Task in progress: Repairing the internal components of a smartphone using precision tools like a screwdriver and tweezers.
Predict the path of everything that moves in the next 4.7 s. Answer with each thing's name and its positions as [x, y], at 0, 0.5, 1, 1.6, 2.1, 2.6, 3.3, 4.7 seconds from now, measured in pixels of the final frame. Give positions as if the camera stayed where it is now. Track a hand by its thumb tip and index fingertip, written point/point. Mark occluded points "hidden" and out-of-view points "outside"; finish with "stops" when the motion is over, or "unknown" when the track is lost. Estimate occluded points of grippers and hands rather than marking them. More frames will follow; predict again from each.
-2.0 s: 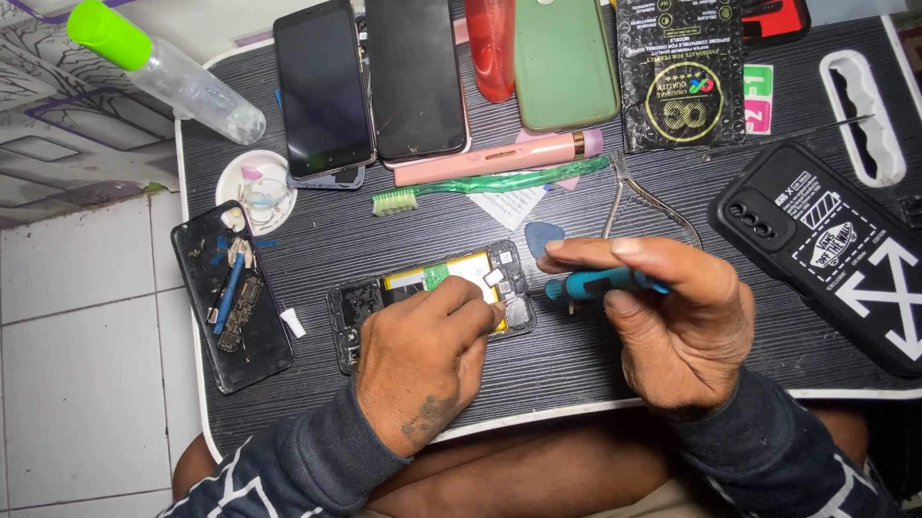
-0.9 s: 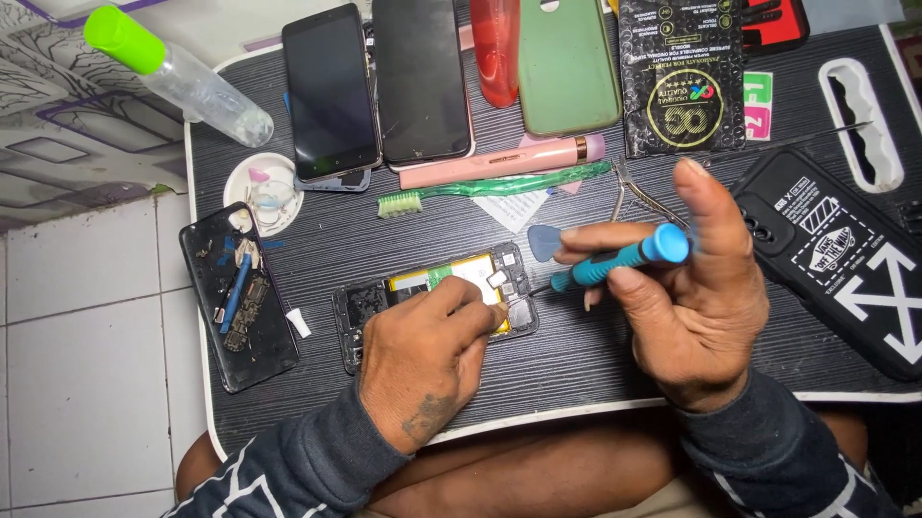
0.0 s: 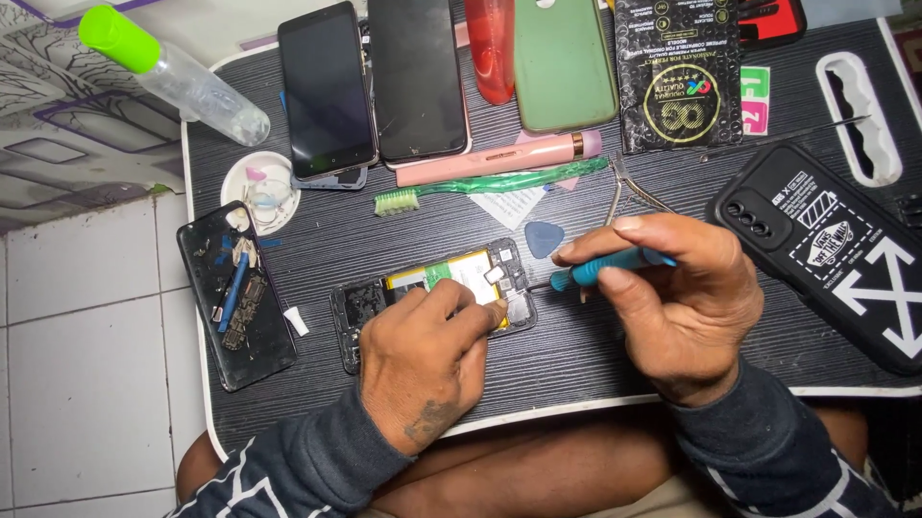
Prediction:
blue precision screwdriver: [599, 269] [605, 266] [591, 280] [599, 270] [594, 272] [594, 281] [620, 263] [618, 222]
pink tweezers: hidden hidden [508, 298] [506, 299] [505, 300] [503, 304] [499, 310] [493, 314]
right hand: [606, 266]/[636, 229] [619, 261]/[634, 223] [591, 273]/[617, 254] [593, 271]/[663, 192] [610, 278]/[629, 230] [584, 285]/[616, 266] [633, 264]/[688, 212] [635, 196]/[678, 119]

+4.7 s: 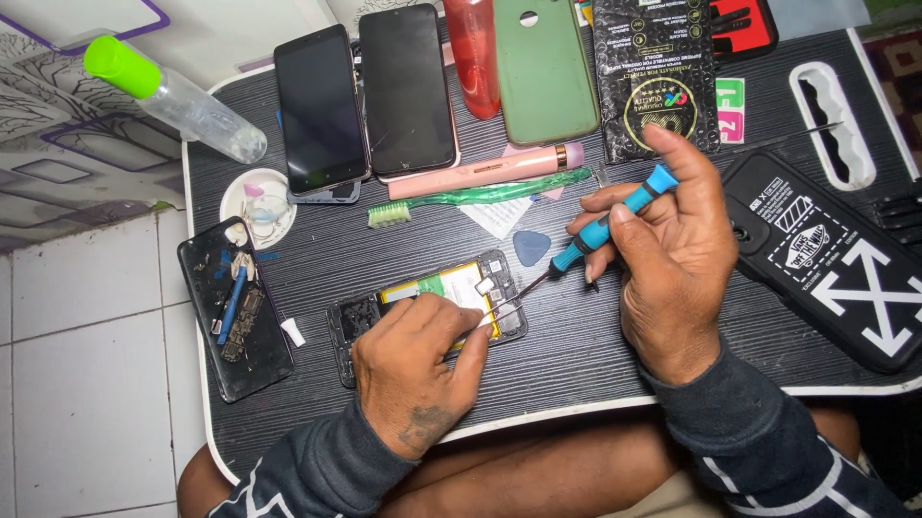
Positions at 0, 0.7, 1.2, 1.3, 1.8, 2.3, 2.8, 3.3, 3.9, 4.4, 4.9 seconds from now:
blue precision screwdriver: [599, 230] [600, 228] [599, 226] [598, 226] [597, 225] [598, 226] [610, 212] [503, 180] [372, 202] [365, 204] [377, 189]
pink tweezers: [483, 322] [449, 327] [445, 323] [442, 321] [428, 315] [349, 268] [324, 230] [238, 230] [247, 248] [265, 236] [288, 254]
left hand: [480, 320]/[475, 328] [467, 317]/[462, 320] [463, 315]/[454, 315] [458, 315]/[447, 313] [445, 309]/[435, 304] [367, 250]/[362, 252] [338, 236]/[335, 222] [270, 212]/[252, 193] [277, 220]/[261, 197] [297, 238]/[309, 202] [337, 237]/[333, 226]
right hand: [615, 206]/[652, 132] [616, 201]/[652, 129] [615, 201]/[648, 130] [615, 200]/[649, 128] [615, 197]/[647, 128] [616, 194]/[649, 125] [642, 191]/[697, 110] [526, 155]/[573, 62] [378, 188]/[398, 103] [374, 196]/[370, 115] [387, 174]/[395, 90]

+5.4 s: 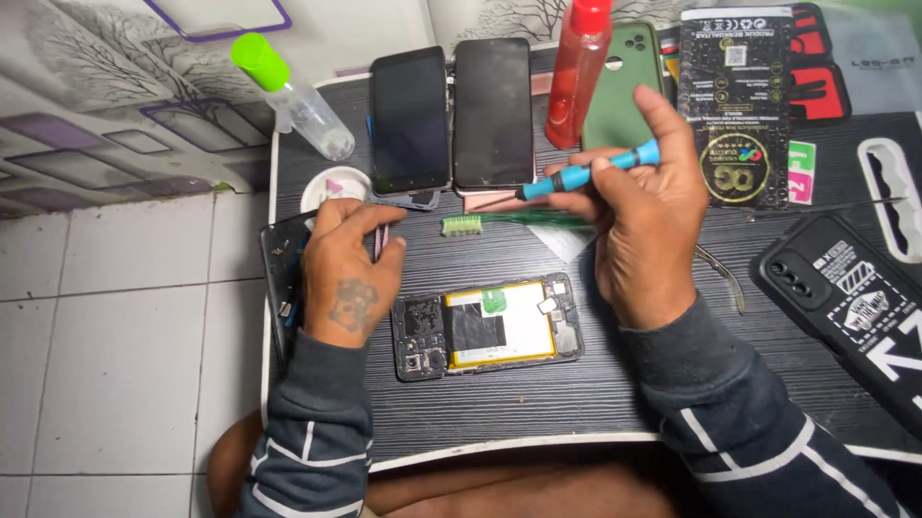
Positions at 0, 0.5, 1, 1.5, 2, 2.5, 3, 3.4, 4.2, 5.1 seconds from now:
blue precision screwdriver: [571, 178] [502, 207] [647, 156] [662, 152] [660, 155] [686, 251] [665, 261] stops
small square silver phone component: [547, 305] [547, 305] [547, 305] [547, 305] [543, 304] [466, 263] hidden hidden hidden hidden
left hand: [392, 239]/[403, 214] [423, 246]/[418, 247] [409, 253]/[407, 240] [548, 326]/[551, 284] [527, 306]/[537, 309] [459, 264]/[478, 248] [467, 251]/[477, 241] [554, 330]/[549, 300] [568, 344]/[555, 308] [567, 344]/[555, 311]
right hand: [595, 160]/[640, 93] [513, 189]/[543, 124] [683, 125]/[762, 54] [700, 123]/[777, 59] [700, 125]/[768, 60] [713, 216]/[753, 155] [681, 234]/[713, 179] [692, 229]/[726, 175] [679, 229]/[708, 177] [686, 231]/[713, 186]

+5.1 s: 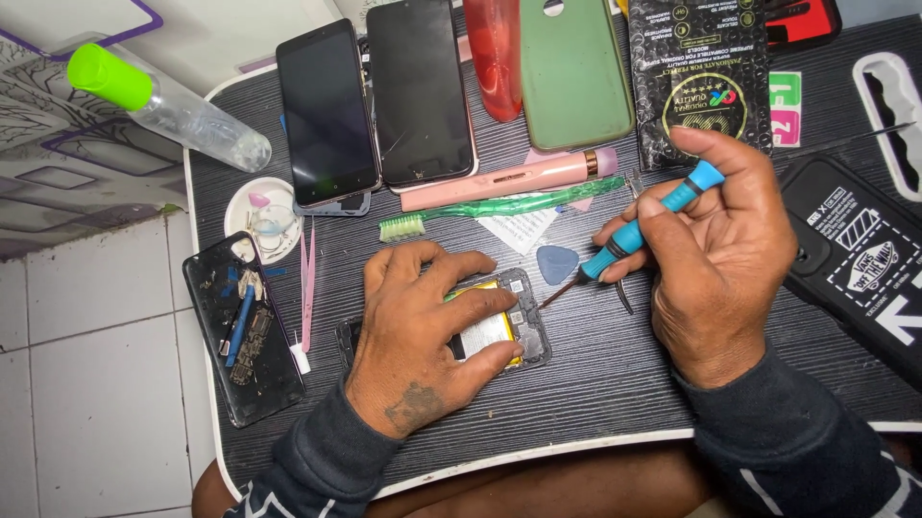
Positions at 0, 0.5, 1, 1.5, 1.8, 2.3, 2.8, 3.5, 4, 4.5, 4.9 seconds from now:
blue precision screwdriver: [631, 236] [633, 234] [635, 232] [634, 227] [635, 228] [629, 240] [625, 221] [647, 226] [612, 234] [603, 235] [602, 228]
left hand: [528, 343]/[511, 307] [525, 346]/[511, 308] [532, 372]/[516, 257] [538, 390]/[519, 248] [539, 394]/[517, 246] [539, 393]/[517, 243] [540, 395]/[515, 243] [528, 408]/[519, 251] [503, 410]/[499, 255] [497, 409]/[497, 259] [490, 410]/[498, 263]
right hand: [648, 196]/[674, 137] [649, 198]/[676, 138] [656, 199]/[689, 135] [652, 196]/[687, 134] [654, 199]/[689, 136] [648, 210]/[685, 161] [645, 186]/[676, 136] [674, 186]/[732, 114] [628, 204]/[675, 127] [616, 199]/[655, 124] [596, 214]/[662, 107]

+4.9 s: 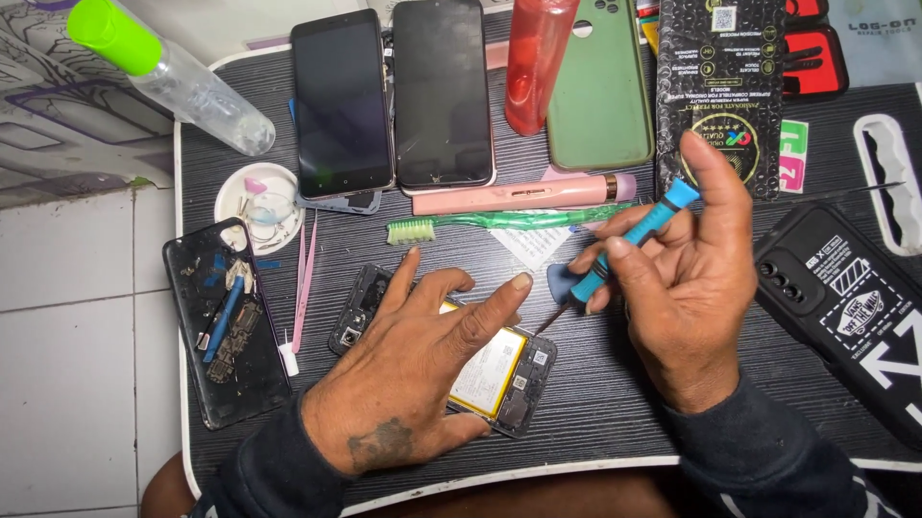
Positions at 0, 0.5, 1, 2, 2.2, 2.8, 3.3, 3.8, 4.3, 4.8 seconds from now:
blue precision screwdriver: [619, 253] [617, 251] [604, 261] [610, 270] [676, 290] [673, 423] [681, 412] [687, 407] [662, 408] [651, 417]
left hand: [485, 426]/[519, 280] [486, 418]/[517, 279] [490, 443]/[519, 279] [505, 445]/[512, 333] [501, 448]/[520, 340] [521, 459]/[540, 327] [515, 442]/[541, 327] [519, 441]/[528, 320] [524, 448]/[541, 312] [483, 424]/[523, 306]
right hand: [615, 239]/[692, 143] [617, 235]/[684, 137] [605, 250]/[691, 132] [612, 255]/[711, 130] [681, 277]/[870, 188] [679, 427]/[860, 389] [691, 423]/[858, 367] [707, 417]/[851, 350] [657, 406]/[832, 361] [643, 408]/[803, 363]

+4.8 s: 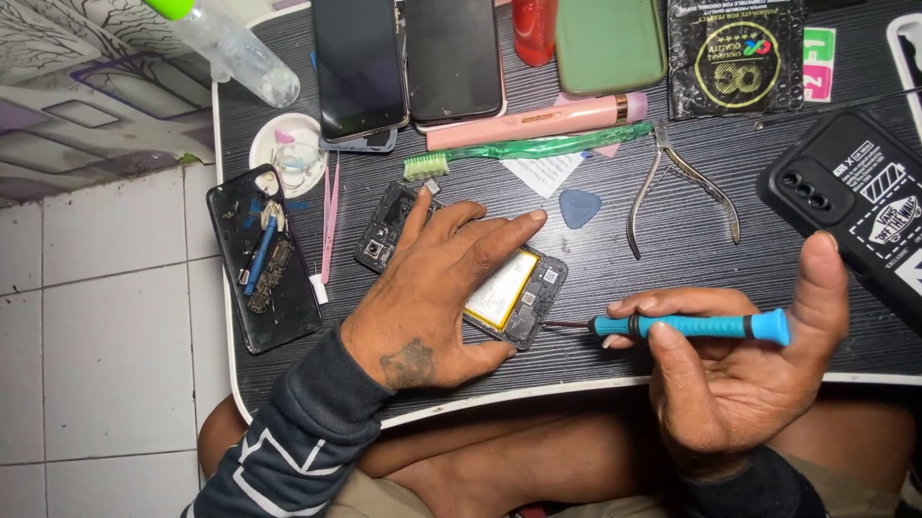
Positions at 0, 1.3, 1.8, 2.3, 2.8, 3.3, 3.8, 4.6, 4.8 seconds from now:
blue precision screwdriver: [668, 327] [654, 364] [655, 361] [657, 365] [663, 371] [663, 358] [700, 308] [700, 294] [703, 290]
left hand: [502, 347]/[535, 219] [503, 329]/[527, 211] [503, 328]/[527, 210] [511, 332]/[527, 209] [520, 336]/[527, 208] [525, 342]/[535, 213] stops
right hand: [661, 321]/[829, 253] [653, 365]/[814, 334] [655, 366]/[793, 335] [657, 367]/[789, 351] [664, 379]/[761, 377] [665, 363]/[755, 371] [696, 306]/[817, 266] [693, 288]/[796, 251] [696, 283]/[799, 253]

